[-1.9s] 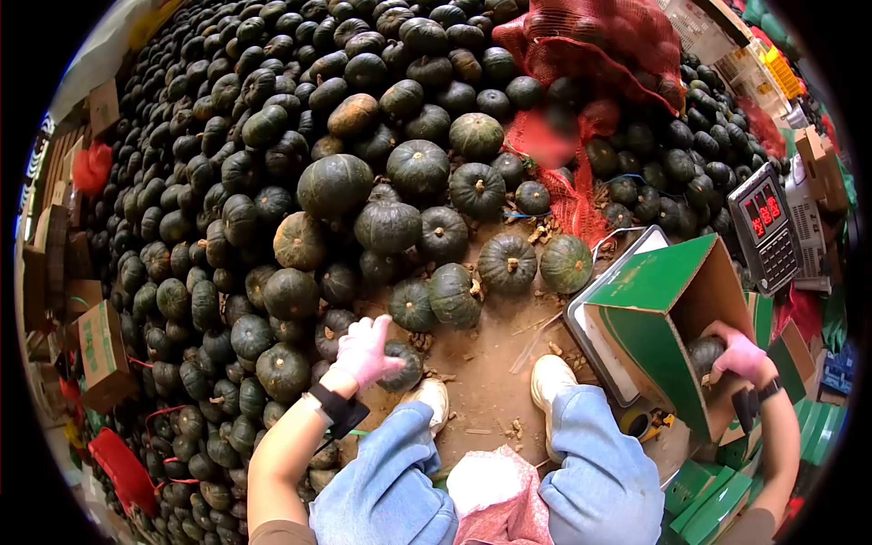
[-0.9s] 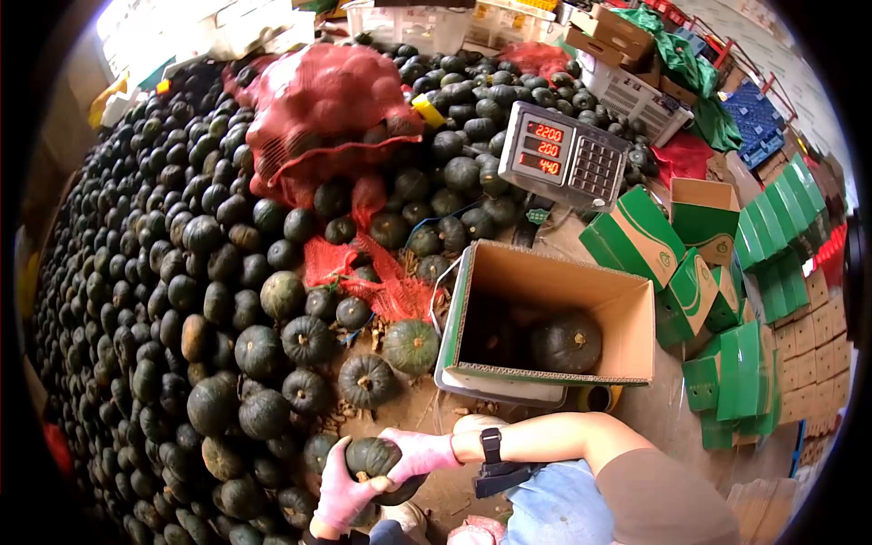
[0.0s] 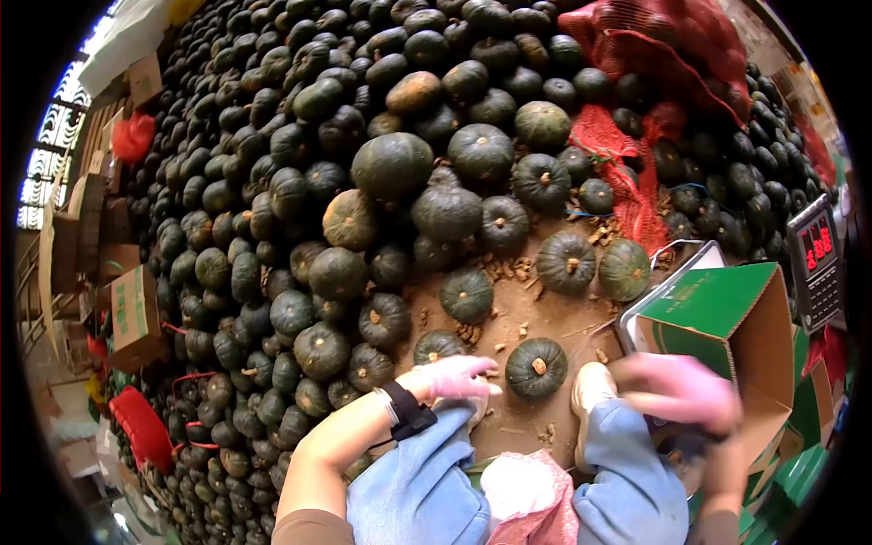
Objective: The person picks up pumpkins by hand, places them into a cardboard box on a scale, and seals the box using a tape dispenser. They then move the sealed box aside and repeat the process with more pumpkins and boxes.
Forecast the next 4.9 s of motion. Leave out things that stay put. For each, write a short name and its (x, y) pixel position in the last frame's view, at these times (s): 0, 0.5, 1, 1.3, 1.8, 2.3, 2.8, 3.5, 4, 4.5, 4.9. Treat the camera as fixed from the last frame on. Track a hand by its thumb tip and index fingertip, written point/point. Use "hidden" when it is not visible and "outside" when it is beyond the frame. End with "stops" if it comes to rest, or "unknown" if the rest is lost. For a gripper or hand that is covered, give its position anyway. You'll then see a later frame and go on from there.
dark grey-green pumpkin: hidden hidden (736, 390) (701, 404) (588, 351) (525, 321) stops
dark green round pumpkin: (501, 223) (501, 223) (517, 243) (509, 263) (487, 317) (763, 384) (724, 336) hidden hidden hidden hidden
ribbed blue-green pumpkin: (541, 181) (541, 181) (541, 181) (541, 181) (541, 181) (541, 181) (542, 199) (791, 384) (701, 417) (575, 341) (588, 345)
small dark green pumpkin: (467, 294) (467, 294) (467, 294) (467, 294) (467, 294) (467, 294) (467, 294) (467, 294) (467, 294) (490, 308) (516, 325)
left hand: (496, 390)/(493, 365) (505, 260)/(521, 230) (508, 261)/(517, 216) (513, 277)/(530, 261) (474, 300)/(486, 281) (538, 254)/(537, 206) (538, 197)/(532, 156) (705, 430)/(754, 320) (405, 386)/(384, 364) (469, 324)/(497, 276) (543, 401)/(532, 293)
right hand: (631, 407)/(620, 375) (731, 400)/(727, 346) (729, 410)/(744, 362) (679, 439)/(738, 359) (504, 358)/(510, 283) (772, 388)/(771, 362) (727, 359)/(741, 333) (778, 423)/(811, 348) (695, 454)/(729, 362) (592, 363)/(591, 349) (534, 365)/(551, 292)

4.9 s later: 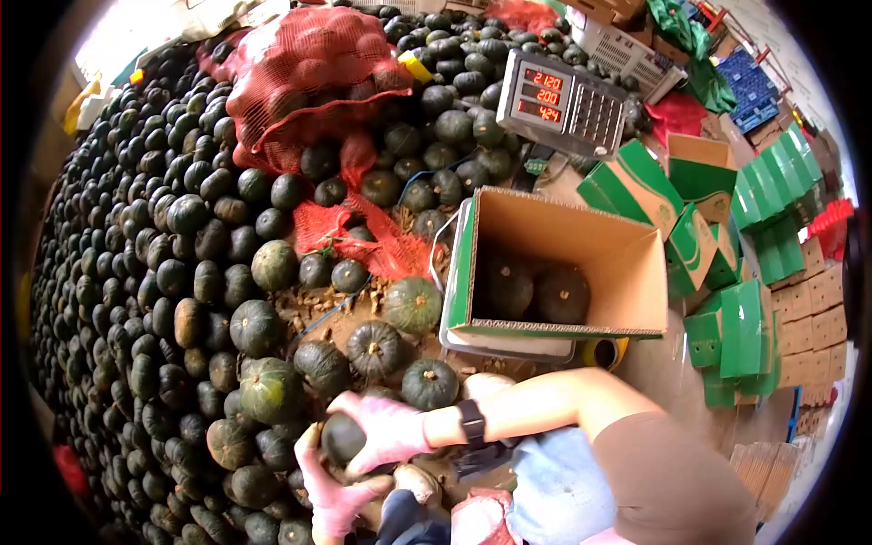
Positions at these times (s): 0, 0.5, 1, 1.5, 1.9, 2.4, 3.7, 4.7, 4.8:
green and brown cardboard box: (559, 266) (559, 266) (559, 266) (559, 266) (559, 266) (559, 266) (538, 297) (524, 295) (527, 294)
small dark green pumpkin: (346, 437) (658, 245) (656, 247) (564, 297) (564, 297) (564, 297) hidden hidden hidden
left hand: (389, 478)/(315, 423) (425, 323)/(432, 280) (429, 357)/(419, 325) (454, 400)/(454, 375) (414, 419)/(412, 409) (359, 454)/(362, 422) (545, 293)/(516, 291) (507, 257)/(484, 219) (516, 252)/(482, 209)
right hand: (356, 464)/(332, 407) (652, 290)/(678, 198) (650, 290)/(661, 203) (578, 287)/(571, 264) (747, 290)/(747, 255) (738, 345)/(733, 327) (648, 297)/(623, 314) (611, 346)/(629, 342) (609, 348)/(622, 344)

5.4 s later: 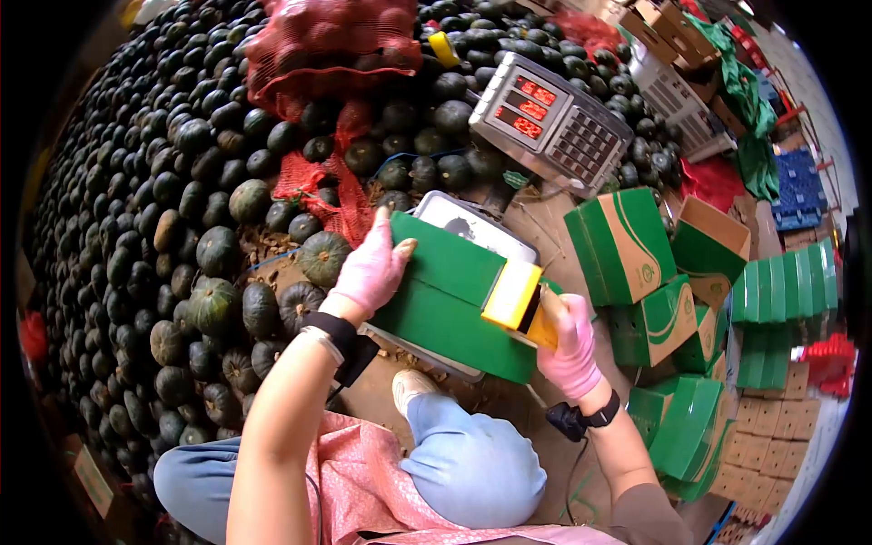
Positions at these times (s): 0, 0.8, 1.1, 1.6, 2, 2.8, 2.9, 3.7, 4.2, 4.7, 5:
green and brown cardboard box: (456, 296) (431, 297) (448, 290) (459, 301) (378, 322) (472, 260) (465, 269) (450, 278) (476, 259) (435, 244) (421, 273)
yellow tape dispenser: (522, 305) (412, 277) (407, 274) (574, 353) (511, 383) (517, 374) (522, 358) (529, 346) (496, 389) (529, 393) (503, 322)
left hand: (406, 238)/(378, 203) (344, 229)/(350, 243) (372, 261)/(342, 240) (392, 273)/(384, 235) (333, 308)/(336, 297) (441, 318)/(403, 245) (431, 340)/(392, 277) (443, 386)/(450, 331) (504, 329)/(509, 267) (525, 314)/(539, 274) (404, 391)/(428, 385)
right hand: (550, 326)/(554, 302) (459, 290)/(405, 256) (443, 290)/(398, 252) (599, 360)/(573, 340) (512, 374)/(527, 356) (517, 381)/(532, 337) (520, 368)/(541, 327) (531, 354)/(544, 316) (492, 393)/(493, 353) (545, 406)/(531, 380) (535, 352)/(517, 311)

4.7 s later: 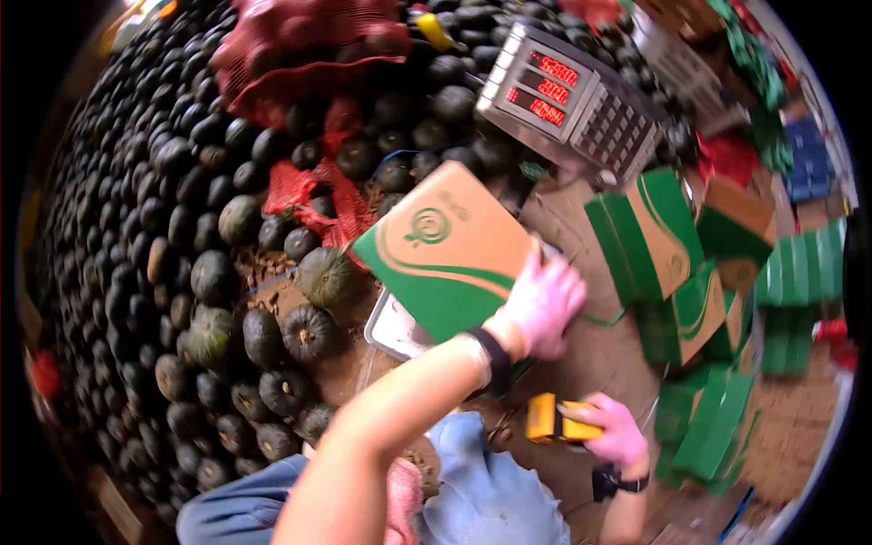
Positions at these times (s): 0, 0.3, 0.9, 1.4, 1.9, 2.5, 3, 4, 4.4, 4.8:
green and brown cardboard box: (447, 256) (416, 307) (425, 308) (514, 261) (578, 284) (623, 294) (577, 231) (547, 270) (623, 377) (764, 457)
yellow tape dispenser: (561, 421) (541, 367) (520, 370) (570, 305) (530, 386) (538, 381) (546, 391) (561, 387) stops
left hand: (555, 333)/(570, 287) (424, 431)/(450, 423) (317, 311)/(342, 294) (425, 414)/(347, 293) (482, 377)/(423, 295) (551, 370)/(493, 277) (534, 296)/(549, 215) (496, 233)/(513, 166) (557, 403)/(617, 368) outside
right hand: (579, 432)/(564, 407) (574, 396)/(554, 356) (533, 390)/(520, 363) (565, 331)/(561, 284) (534, 393)/(538, 338) (544, 386)/(544, 329) (551, 383)/(540, 323) (553, 364)/(553, 350) (549, 393)/(546, 353) (717, 514)/(719, 483)

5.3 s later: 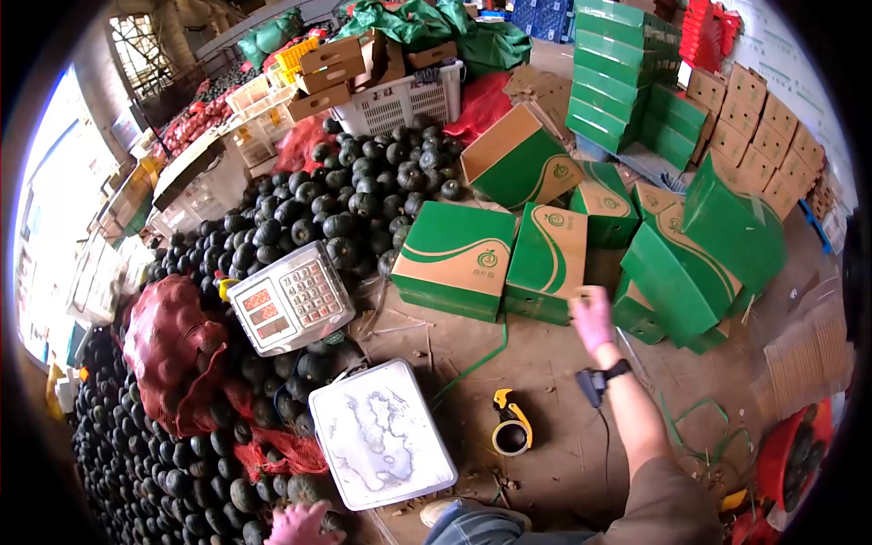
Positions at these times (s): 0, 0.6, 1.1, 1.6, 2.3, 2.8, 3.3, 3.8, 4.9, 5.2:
green and brown cardboard box: (455, 259) (423, 304) (423, 371) (304, 451) (236, 524) (333, 450) (359, 422) stops
light green mottled pumpkin: hidden hidden (297, 497) (297, 497) (268, 498) hidden hidden hidden hidden hidden
large grey-green pumpkin: hidden hidden (259, 538) (259, 538) (259, 538) (259, 538) (256, 531) (277, 526) (287, 456) hidden
left hand: (343, 533)/(322, 499) outside/(333, 528) unknown
right hand: (569, 300)/(573, 292) (437, 322)/(434, 280) (473, 427)/(461, 407) (347, 482)/(322, 468) (244, 527)/(258, 469) (336, 435)/(342, 435) (329, 454)/(329, 436) (333, 426)/(338, 406) (292, 466)/(274, 415) (371, 428)/(370, 403)

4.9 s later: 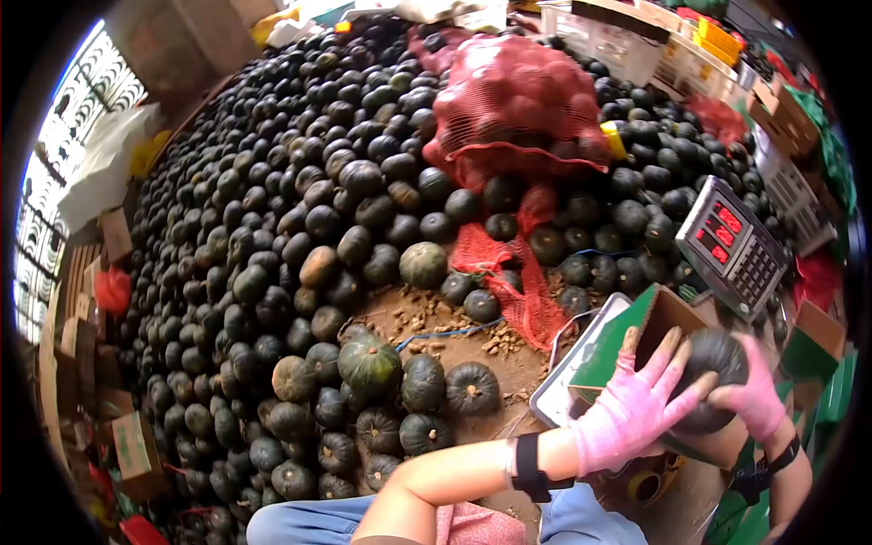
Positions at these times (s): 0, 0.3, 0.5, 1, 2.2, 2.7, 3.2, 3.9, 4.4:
ribbed blue-green pumpkin: (425, 433) (425, 433) (425, 433) (425, 433) (425, 433) (448, 434) (725, 383) (699, 416) hidden
pale green speckled pumpkin: (424, 264) (424, 264) (424, 264) (430, 260) (654, 378) (706, 403) hidden hidden hidden
left hand: (663, 434)/(700, 377) (639, 424)/(660, 371) (486, 283)/(462, 252) (448, 267)/(419, 239) (448, 438)/(404, 426) (452, 425)/(429, 408) (572, 415)/(543, 363) unknown
right hand: (711, 396)/(720, 332) (677, 399)/(677, 375) (680, 389)/(688, 367) (724, 426)/(725, 412) (659, 372)/(653, 357) (613, 499)/(618, 444) (716, 415)/(736, 347) (748, 385)/(745, 365) (666, 371)/(639, 351)

